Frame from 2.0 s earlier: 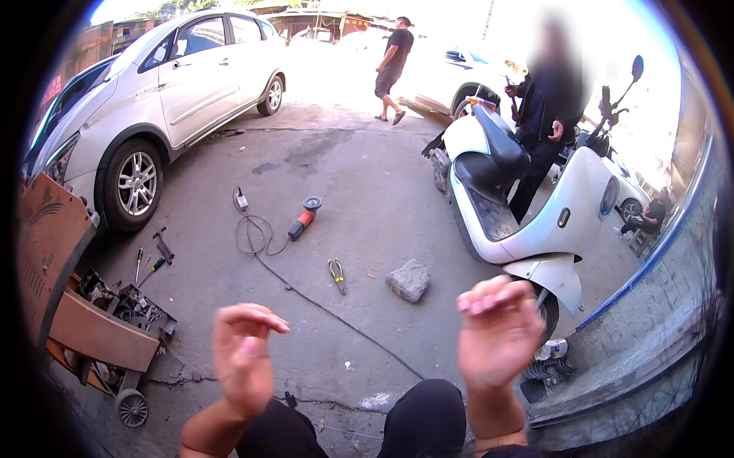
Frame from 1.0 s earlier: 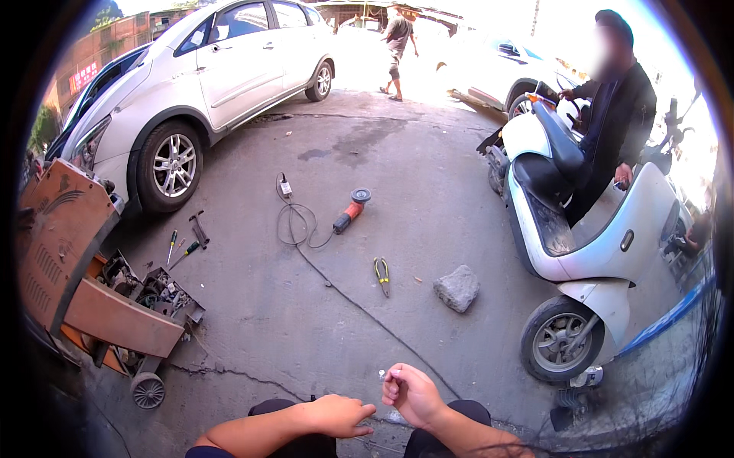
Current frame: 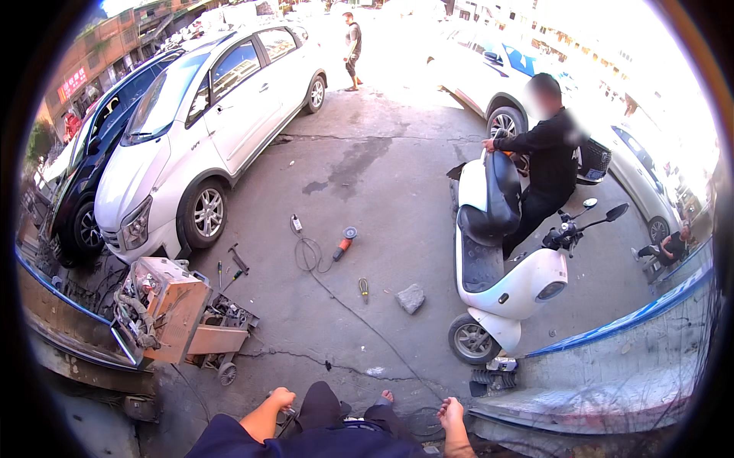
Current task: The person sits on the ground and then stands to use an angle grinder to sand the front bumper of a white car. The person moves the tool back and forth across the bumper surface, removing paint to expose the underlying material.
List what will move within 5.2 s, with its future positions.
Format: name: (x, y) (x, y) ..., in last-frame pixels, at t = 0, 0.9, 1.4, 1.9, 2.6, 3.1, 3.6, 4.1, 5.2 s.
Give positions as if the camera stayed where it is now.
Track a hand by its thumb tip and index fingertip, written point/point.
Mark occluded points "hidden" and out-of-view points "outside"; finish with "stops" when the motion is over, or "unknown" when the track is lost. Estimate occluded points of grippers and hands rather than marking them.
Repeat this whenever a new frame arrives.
orange and black angle grinder: (344, 244) (344, 244) (344, 244) (344, 244) (344, 244) (344, 244) (346, 254) (346, 238) (308, 70)
white power strip with extension cord: (296, 223) (296, 223) (296, 223) (296, 223) (296, 223) (296, 223) (296, 223) (296, 223) (257, 172)
left hand: (293, 397)/(291, 402) (266, 315)/(267, 313) (269, 359)/(271, 359) (271, 316)/(269, 315) (285, 293)/(285, 296) (322, 251)/(320, 253) (345, 268)/(338, 260) (346, 252)/(341, 251) (252, 232)/(248, 233)
right hand: (448, 399)/(444, 402) (409, 370)/(409, 368) (405, 339)/(403, 337) (413, 276)/(413, 274) (419, 278)/(418, 279) (363, 252)/(363, 253) (360, 277)/(353, 276) (361, 253)/(358, 254) (290, 68)/(288, 57)

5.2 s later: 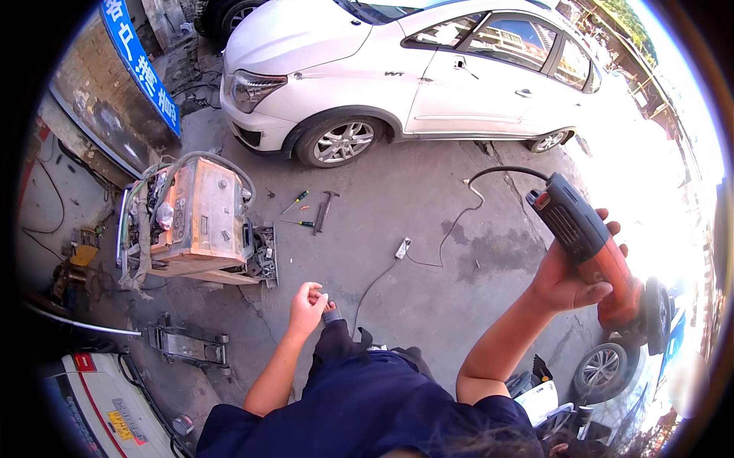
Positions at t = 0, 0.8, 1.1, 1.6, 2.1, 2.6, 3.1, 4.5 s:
orange and black angle grinder: (602, 261) (534, 215) (536, 199) (508, 152) (467, 114) (433, 98) (401, 116) (319, 129)
white power strip with extension cord: (403, 248) (406, 247) (400, 238) (394, 229) (358, 222) (362, 229) stops
left hand: (325, 296)/(321, 287) (324, 172)/(327, 172) (357, 115)/(363, 115) (369, 92)/(376, 93) (359, 124)/(356, 115) (323, 162)/(320, 162) (370, 144)/(360, 117) (323, 157)/(315, 148)
right hand: (604, 298)/(625, 244) (530, 226)/(544, 174) (536, 191)/(544, 162) (483, 116)/(500, 104) (448, 87)/(466, 78) (428, 91)/(432, 86) (406, 103)/(402, 100) (306, 122)/(310, 120)

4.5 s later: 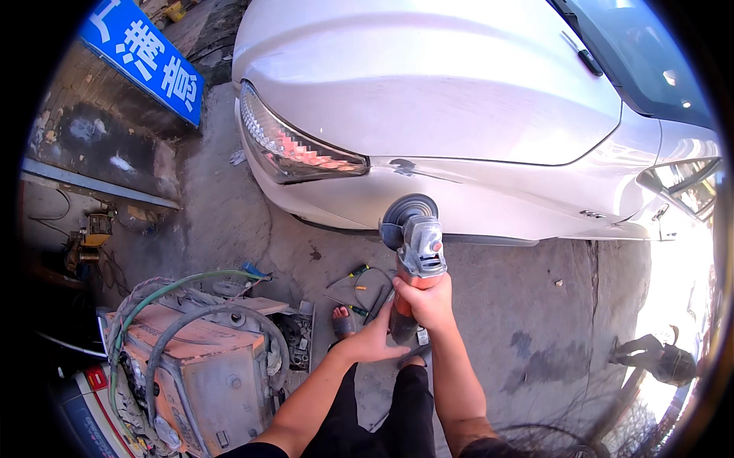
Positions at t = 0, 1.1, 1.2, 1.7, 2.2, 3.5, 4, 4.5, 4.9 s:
orange and black angle grinder: (415, 269) (396, 245) (396, 245) (396, 246) (393, 245) (407, 244) stops
left hand: (411, 344)/(400, 301) (423, 299)/(393, 264) (422, 299)/(392, 265) (423, 301)/(398, 267) (426, 304)/(393, 265) (433, 312)/(406, 277) (435, 311)/(404, 281) (437, 312)/(411, 279) (440, 301)/(410, 263)
right hand: (396, 282)/(404, 267) (376, 258)/(393, 243) (376, 258)/(392, 243) (375, 260)/(393, 243) (373, 258)/(392, 244) (383, 257)/(402, 248) (381, 256)/(403, 248) (388, 255)/(408, 247) (388, 256)/(410, 241)

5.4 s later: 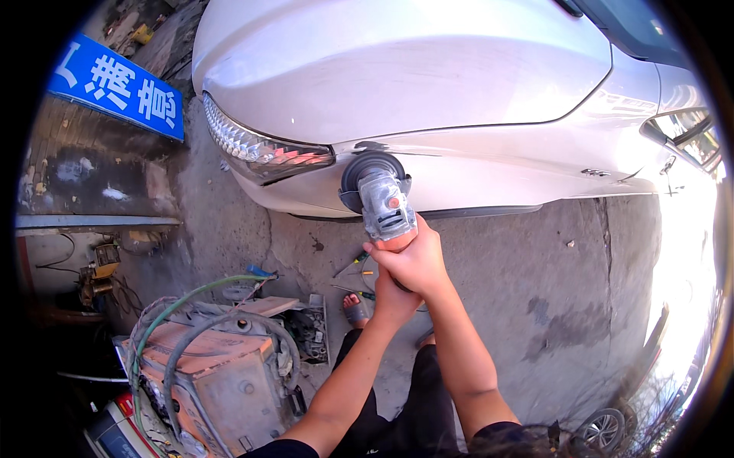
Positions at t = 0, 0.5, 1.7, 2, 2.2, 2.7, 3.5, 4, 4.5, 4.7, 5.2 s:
orange and black angle grinder: (389, 223) (385, 220) (398, 223) (388, 223) (394, 223) (408, 224) (390, 222) (383, 222) (406, 221) (419, 219) (397, 218)
left hand: (433, 275)/(402, 242) (424, 270)/(399, 239) (429, 276)/(396, 240) (424, 275)/(391, 238) (426, 275)/(392, 237) (442, 285)/(405, 246) (434, 284)/(399, 245) (427, 281)/(392, 241) (435, 281)/(400, 243) (433, 282)/(399, 244) (420, 280)/(385, 242)
right hand: (370, 246)/(391, 220) (362, 244)/(385, 215) (371, 245)/(390, 219) (363, 245)/(384, 217) (368, 245)/(388, 218) (382, 248)/(402, 225) (371, 246)/(392, 222) (365, 246)/(387, 218) (383, 244)/(402, 219) (388, 241)/(404, 219) (370, 243)/(386, 219)

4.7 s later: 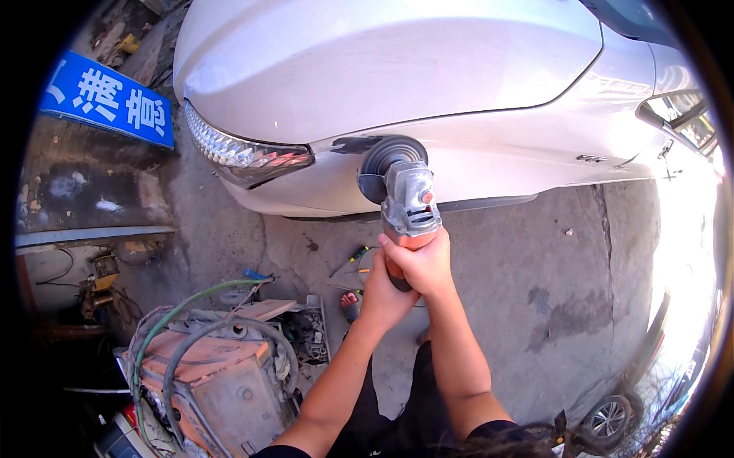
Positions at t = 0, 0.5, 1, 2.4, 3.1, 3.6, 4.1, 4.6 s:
orange and black angle grinder: (407, 215) (385, 215) (370, 213) (359, 213) (388, 215) (387, 215) (406, 213) (396, 213)
left hand: (426, 279)/(389, 242) (412, 278)/(375, 241) (405, 274)/(365, 235) (405, 265)/(384, 240) (424, 273)/(388, 238) (422, 273)/(386, 235) (432, 272)/(400, 234) (433, 273)/(398, 235)
right hand: (374, 240)/(392, 216) (356, 243)/(373, 217) (344, 242)/(364, 214) (341, 245)/(364, 212) (368, 241)/(388, 211) (367, 240)/(386, 212) (382, 239)/(398, 213) (386, 240)/(400, 213)

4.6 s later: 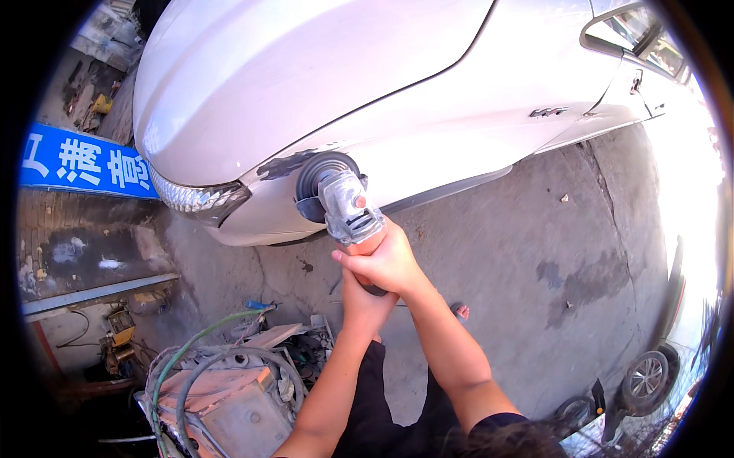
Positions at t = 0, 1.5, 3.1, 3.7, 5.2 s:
orange and black angle grinder: (351, 221) (369, 214) (334, 224) (330, 224) (342, 217)
left hand: (405, 274)/(363, 243) (392, 278)/(354, 247) (373, 283)/(333, 251) (382, 279)/(338, 245) (397, 274)/(356, 238)
right hand: (339, 251)/(353, 221) (336, 244)/(350, 221) (311, 254)/(320, 233) (312, 254)/(325, 225) (326, 247)/(340, 218)

